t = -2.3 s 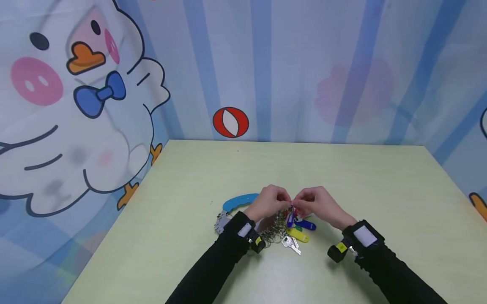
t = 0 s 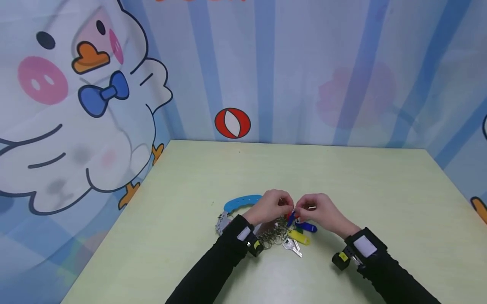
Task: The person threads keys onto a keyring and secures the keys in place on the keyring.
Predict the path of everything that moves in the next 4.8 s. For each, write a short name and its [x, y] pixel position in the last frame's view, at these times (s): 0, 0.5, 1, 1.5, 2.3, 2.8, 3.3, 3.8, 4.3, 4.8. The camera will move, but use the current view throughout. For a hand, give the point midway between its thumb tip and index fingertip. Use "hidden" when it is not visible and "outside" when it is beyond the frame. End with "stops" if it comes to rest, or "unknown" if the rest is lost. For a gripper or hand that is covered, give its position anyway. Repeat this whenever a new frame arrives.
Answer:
left hand: [288, 204] [287, 201] [281, 197] [280, 200] [285, 201] [284, 200] stops

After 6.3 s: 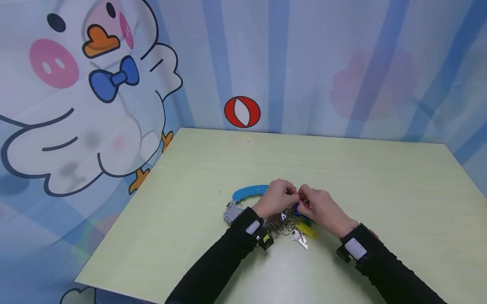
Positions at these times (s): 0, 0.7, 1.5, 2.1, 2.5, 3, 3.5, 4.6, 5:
key with blue tag: [297, 209] [299, 210] [302, 212] [295, 205] [294, 207] [295, 206] [298, 208] [306, 201] [308, 196]
right hand: [294, 197] [294, 197] [293, 196] [295, 195] [291, 194] [296, 193] [296, 194] [297, 193] [302, 188]

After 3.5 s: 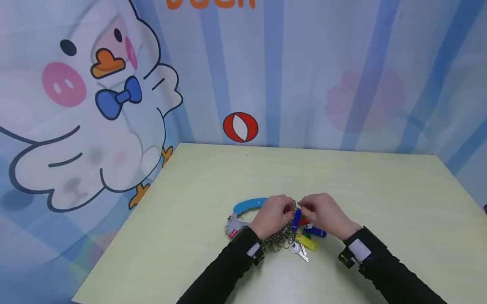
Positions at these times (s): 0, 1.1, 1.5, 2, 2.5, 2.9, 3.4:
metal key organizer ring with blue handle: [261, 221] [263, 222] [263, 222] [262, 223] [263, 220] [262, 163] [253, 156]
key with blue tag: [297, 219] [305, 212] [306, 206] [308, 218] [308, 218] [301, 194] [306, 187]
key with red tag: [304, 221] [304, 221] [304, 221] [304, 221] [304, 221] [303, 180] [301, 182]
left hand: [289, 208] [285, 204] [287, 202] [262, 196] [265, 194] [270, 150] [264, 138]
right hand: [294, 204] [296, 203] [300, 199] [311, 201] [318, 212] [317, 192] [295, 166]

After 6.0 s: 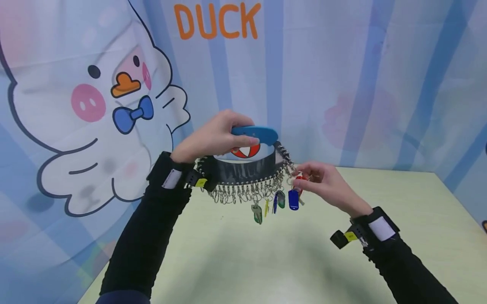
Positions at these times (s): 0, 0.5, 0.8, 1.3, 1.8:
metal key organizer ring with blue handle: [245, 164] [246, 170] [246, 170] [247, 168] [250, 178]
key with red tag: [301, 182] [289, 192] [285, 186] [286, 187] [289, 196]
left hand: [254, 145] [253, 151] [254, 149] [254, 148] [253, 159]
right hand: [288, 178] [286, 183] [298, 185] [310, 189] [315, 191]

